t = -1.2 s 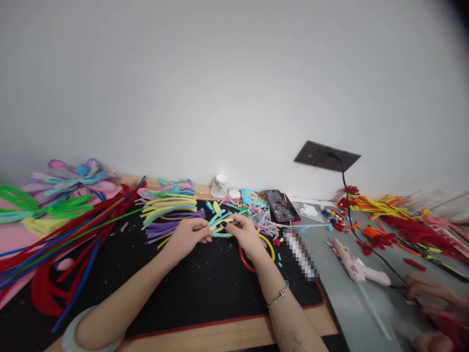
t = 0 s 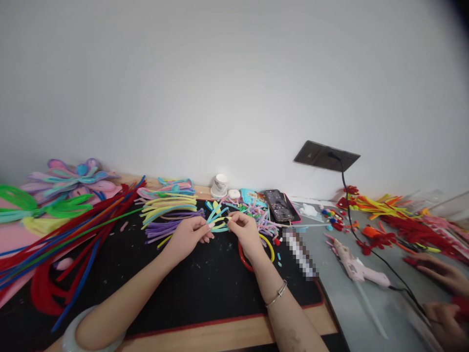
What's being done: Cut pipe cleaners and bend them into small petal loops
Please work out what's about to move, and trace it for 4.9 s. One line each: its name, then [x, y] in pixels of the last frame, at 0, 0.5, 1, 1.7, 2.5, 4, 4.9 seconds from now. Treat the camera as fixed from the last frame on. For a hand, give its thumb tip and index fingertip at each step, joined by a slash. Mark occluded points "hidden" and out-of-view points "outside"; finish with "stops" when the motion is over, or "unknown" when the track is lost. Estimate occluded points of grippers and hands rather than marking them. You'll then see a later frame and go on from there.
left hand: [215, 224]/[210, 234] [214, 224]/[210, 235] [215, 223]/[208, 232] [216, 227]/[211, 236] [219, 233]/[213, 241] [220, 238]/[214, 246] [214, 228]/[216, 219]
right hand: [228, 222]/[230, 226] [231, 219]/[232, 224] [232, 218]/[233, 224] [227, 218]/[228, 221] [230, 217]/[233, 226] [221, 227]/[221, 229] [225, 221]/[227, 220]

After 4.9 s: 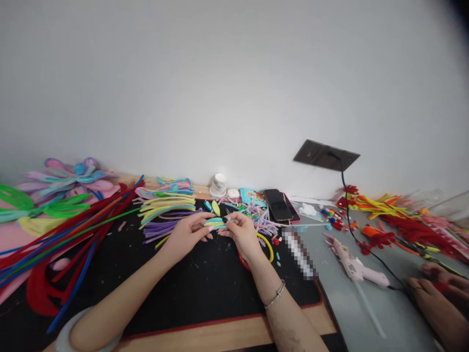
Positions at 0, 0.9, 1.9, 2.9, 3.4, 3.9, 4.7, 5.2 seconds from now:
teal and yellow pipe cleaner petal: [215, 224] [212, 233] [213, 235] [216, 234] [218, 231] [217, 232] [209, 245] [218, 234]
left hand: [213, 228]/[215, 219] [217, 235]/[215, 244] [216, 237]/[207, 251] [212, 236]/[209, 243] [219, 233]/[212, 248] [214, 235]/[210, 247] [220, 231]/[214, 247] [215, 236]/[210, 247]
right hand: [224, 220]/[226, 219] [217, 231]/[214, 229] [216, 228]/[226, 240] [217, 225]/[224, 240] [219, 227]/[226, 235] [221, 221]/[224, 240] [221, 223]/[228, 237] [220, 228]/[225, 237]

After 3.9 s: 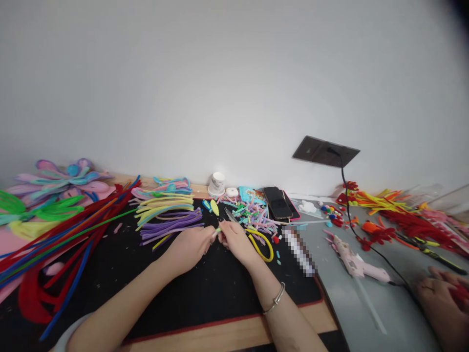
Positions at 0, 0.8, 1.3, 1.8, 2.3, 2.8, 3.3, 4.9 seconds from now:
teal and yellow pipe cleaner petal: [216, 232] [207, 246] [217, 233] [206, 251] [208, 231] [208, 227] [210, 226] [229, 238]
red and yellow scissors: [255, 240] [255, 240] [255, 240] [255, 240] [248, 242] [254, 244] [261, 259] [256, 276]
left hand: [213, 235]/[209, 247] [219, 231]/[213, 247] [214, 236]/[209, 247] [219, 235]/[211, 250] [211, 218]/[219, 230] [213, 223]/[213, 230] [213, 221]/[216, 231] [237, 234]/[228, 245]
right hand: [220, 221]/[223, 239] [220, 223]/[227, 237] [219, 227]/[225, 237] [219, 226]/[228, 239] [260, 249]/[257, 242] [261, 250]/[264, 247] [258, 261]/[254, 268] [249, 278]/[252, 289]

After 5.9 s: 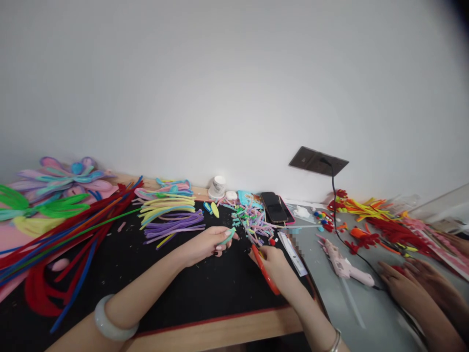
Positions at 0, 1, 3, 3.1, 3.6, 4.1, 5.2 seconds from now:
teal and yellow pipe cleaner petal: [228, 237] [225, 230] hidden hidden hidden hidden [221, 208]
red and yellow scissors: [258, 257] [261, 242] stops
left hand: [235, 233]/[236, 241] [225, 226]/[222, 229] [223, 235]/[224, 240] unknown
right hand: [249, 251]/[259, 265] [236, 229]/[239, 241] [210, 212]/[207, 214] [192, 219]/[186, 218] [185, 214]/[179, 217] [185, 209]/[182, 213] [217, 229]/[212, 239]

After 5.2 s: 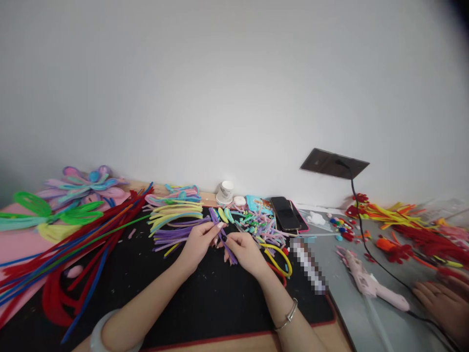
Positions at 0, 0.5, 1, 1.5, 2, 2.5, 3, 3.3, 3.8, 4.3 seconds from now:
purple pipe cleaner bunch: [222, 236] [219, 230] [215, 226] [215, 227] [217, 229] [217, 231] [220, 234] [222, 236] [230, 244] [229, 246]
left hand: [223, 224]/[224, 234] [225, 227]/[222, 238] [223, 225]/[222, 232] [221, 224]/[221, 226] [219, 223]/[216, 230] [221, 224]/[218, 232] [221, 226]/[220, 231] [227, 232]/[222, 243] [225, 250]/[224, 265] [225, 254]/[222, 268]
right hand: [225, 238]/[219, 249] [225, 239]/[228, 253] [228, 236]/[226, 248] [227, 237]/[225, 244] [230, 232]/[233, 247] [228, 240]/[238, 248] [227, 243]/[224, 232] [227, 242]/[225, 243] [234, 234]/[236, 237] [234, 234]/[235, 238]

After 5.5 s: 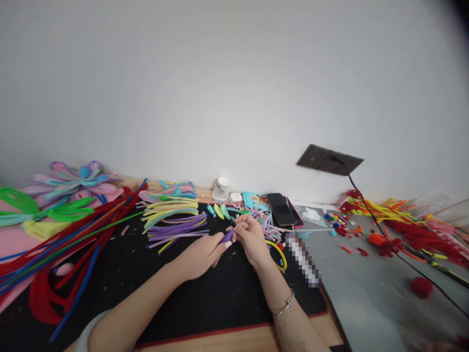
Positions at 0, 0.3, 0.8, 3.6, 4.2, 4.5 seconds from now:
purple pipe cleaner bunch: [229, 236] [228, 236] [226, 235] [205, 211] [214, 223] [215, 225]
left hand: [229, 241]/[222, 256] [228, 241]/[218, 260] [226, 239]/[233, 225] [205, 214]/[211, 220] [215, 225]/[222, 225] [216, 224]/[220, 232]
right hand: [234, 225]/[238, 222] [234, 225]/[238, 222] [232, 226]/[235, 224] [232, 224]/[228, 226] [228, 225]/[224, 221] [230, 223]/[230, 222]

